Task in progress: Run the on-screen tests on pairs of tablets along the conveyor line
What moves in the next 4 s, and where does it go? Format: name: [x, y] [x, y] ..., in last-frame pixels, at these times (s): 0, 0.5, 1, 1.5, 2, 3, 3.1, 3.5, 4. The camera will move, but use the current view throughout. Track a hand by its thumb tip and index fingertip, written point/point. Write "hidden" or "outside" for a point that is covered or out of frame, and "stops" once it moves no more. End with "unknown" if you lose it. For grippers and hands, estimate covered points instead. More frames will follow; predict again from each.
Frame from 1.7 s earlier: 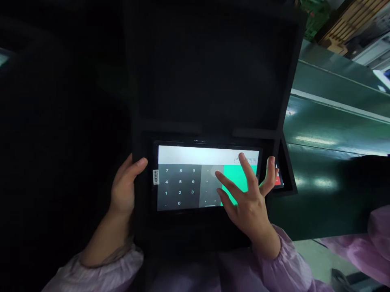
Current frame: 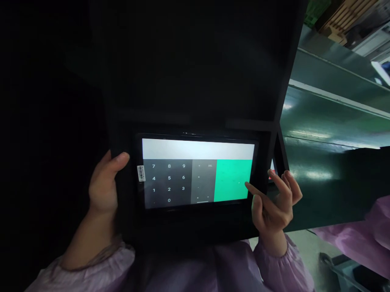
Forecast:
black foam tray with one tablet: [198, 120] [198, 121] [197, 121] [203, 124] [206, 121] [200, 119] [200, 119] [203, 120] [205, 120]
left hand: [129, 153]/[119, 155] [132, 155]/[123, 158] [131, 151]/[135, 148] [122, 152]/[136, 147] [124, 153]/[135, 146] [129, 153]/[134, 148] [129, 153]/[133, 149] [129, 152]/[136, 146] [125, 154]/[137, 148]
right hand: [257, 192]/[244, 187] [257, 191]/[244, 186] [258, 198]/[244, 193] [178, 185]/[162, 175] [212, 194]/[195, 189] [258, 197]/[243, 194] [259, 195]/[244, 192] [267, 199]/[251, 192] unknown

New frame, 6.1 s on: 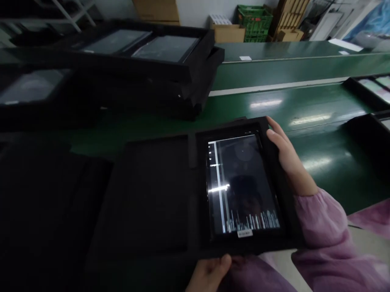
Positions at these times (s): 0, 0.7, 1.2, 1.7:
black foam tray with one tablet: [195, 191] [192, 178] [184, 179] [192, 207]
left hand: [234, 245]/[237, 255] [235, 234]/[246, 233] [234, 226]/[223, 226] [202, 276]/[196, 272]
right hand: [265, 131]/[262, 116] [263, 159]/[253, 155] [281, 200]/[272, 187] unknown

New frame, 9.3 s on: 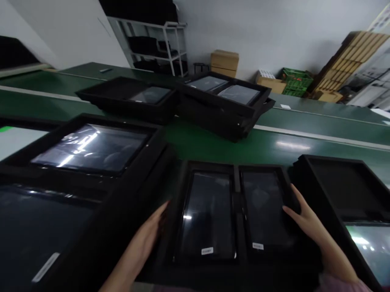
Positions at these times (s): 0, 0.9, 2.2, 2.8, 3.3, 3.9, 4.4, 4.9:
black foam tray with two tablets: [236, 219] [234, 210] [234, 210] [234, 210] [234, 210] [240, 220] [238, 208] [238, 206]
black tablet with barcode sticker: [266, 211] [262, 198] [262, 198] [259, 200] [268, 203] [293, 208] [268, 200] [267, 198]
left hand: [153, 209]/[164, 199] [223, 174]/[216, 157] [224, 176]/[219, 158] [225, 173]/[220, 159] [221, 173]/[220, 161] [177, 198]/[170, 189] [186, 186]/[179, 176] [195, 179]/[184, 166]
right hand: [289, 199]/[289, 185] [266, 179]/[271, 175] [254, 229]/[253, 199] [279, 201]/[286, 195] [285, 236]/[286, 232] [278, 166]/[277, 167] [253, 163]/[251, 161] [283, 201]/[278, 194]

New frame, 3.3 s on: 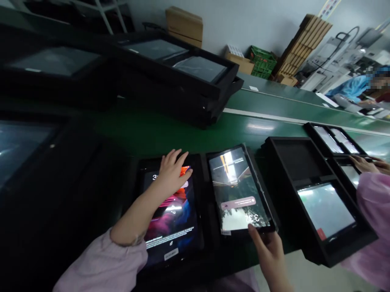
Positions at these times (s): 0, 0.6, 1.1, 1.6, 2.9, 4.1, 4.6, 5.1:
black foam tray with two tablets: [206, 207] [214, 211] [212, 200] [211, 198] [214, 196] [212, 193] stops
black tablet with barcode sticker: [239, 191] [260, 193] [239, 187] [239, 185] [237, 183] stops
left hand: [189, 168]/[187, 154] [132, 210]/[122, 199] [142, 192]/[133, 180] [155, 182]/[139, 167] [154, 201]/[136, 183] [167, 204]/[137, 183] [168, 211]/[141, 186] [161, 207]/[137, 185]
right hand: [254, 220]/[255, 214] [247, 154]/[246, 154] [224, 152]/[221, 150] [252, 185]/[248, 179] [263, 183]/[267, 176] [257, 201]/[251, 199] [251, 205]/[244, 201] [252, 211]/[244, 211]

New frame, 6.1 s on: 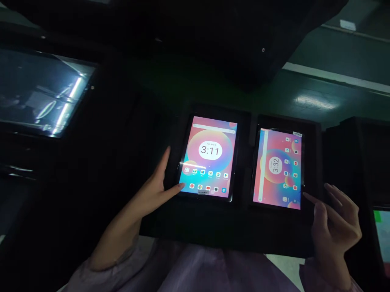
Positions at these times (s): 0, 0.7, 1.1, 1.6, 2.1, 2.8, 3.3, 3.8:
left hand: [182, 179]/[166, 146] [182, 175]/[166, 144] [177, 160]/[168, 143] [167, 152]/[166, 139] [163, 147]/[164, 141] [164, 146]/[165, 143] [166, 146]/[166, 145] [168, 147]/[165, 147]
right hand: [313, 199]/[304, 194] [303, 191]/[293, 188] [323, 169]/[307, 166] [316, 156]/[304, 152] [298, 145]/[286, 142] [296, 145]/[284, 142] [317, 165]/[298, 164] [287, 203]/[275, 199]

